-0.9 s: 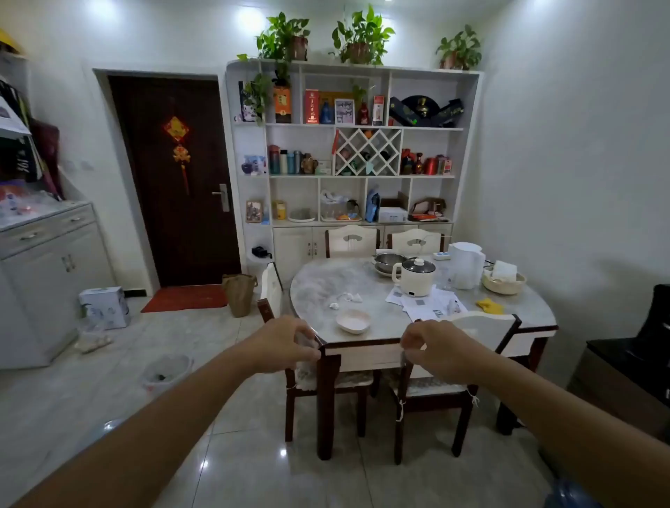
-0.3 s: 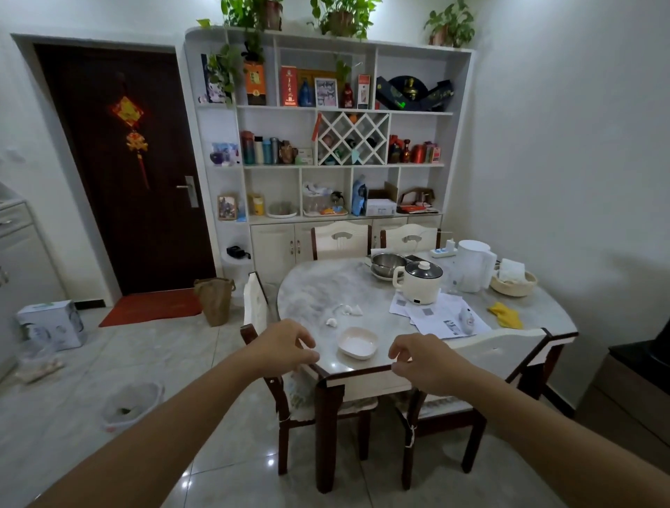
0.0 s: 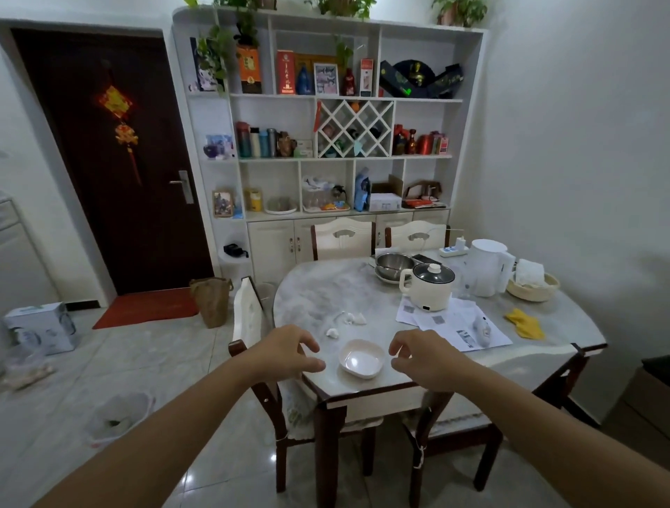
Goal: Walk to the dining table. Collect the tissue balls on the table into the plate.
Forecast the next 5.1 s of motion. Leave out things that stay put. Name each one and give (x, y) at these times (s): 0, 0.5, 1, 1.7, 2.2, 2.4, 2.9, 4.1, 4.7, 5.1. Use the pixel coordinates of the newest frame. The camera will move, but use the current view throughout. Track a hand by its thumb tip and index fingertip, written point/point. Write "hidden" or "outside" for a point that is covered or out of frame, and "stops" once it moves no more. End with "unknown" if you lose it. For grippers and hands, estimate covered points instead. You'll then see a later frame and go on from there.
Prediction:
small white tissue ball: (333, 333) (333, 333) (333, 333) (334, 330) (337, 338) (335, 343) (335, 343) (356, 356) stops
crumpled white tissue: (359, 319) (359, 319) (359, 319) (359, 319) (360, 316) (358, 319) (362, 325) (365, 357) stops
left hand: (327, 364)/(321, 349) (341, 306)/(333, 302) (328, 301)/(326, 299) (335, 319)/(331, 317) (335, 327)/(334, 328) (333, 330)/(333, 334) (335, 328)/(336, 329) (340, 324)/(344, 324) (349, 314)/(345, 308) (353, 315)/(353, 316)
right hand: (392, 358)/(390, 352) (382, 298)/(380, 295) (360, 289)/(359, 288) (363, 302)/(362, 303) (356, 308)/(362, 302) (358, 311)/(358, 312) (367, 319)/(364, 319) (371, 346)/(367, 347) (366, 317)/(365, 318) (365, 313)/(364, 314)

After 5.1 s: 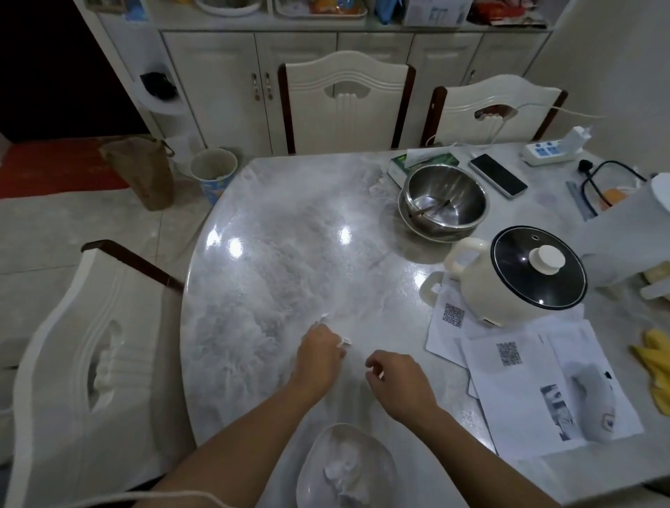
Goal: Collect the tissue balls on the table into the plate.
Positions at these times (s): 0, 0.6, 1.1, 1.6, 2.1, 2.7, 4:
small crumpled white tissue piece: (343, 342) hidden hidden hidden hidden hidden (336, 482)
left hand: (342, 348)/(342, 346) (308, 367)/(306, 372) (297, 389)/(301, 379) (291, 322)/(294, 326) (289, 366)/(290, 370) (288, 394)/(303, 387) outside/(329, 503)
right hand: (368, 369)/(365, 361) (344, 329)/(338, 328) (330, 317)/(323, 320) (343, 336)/(337, 340) (355, 355)/(347, 358) (378, 407)/(368, 410) (389, 503)/(383, 492)

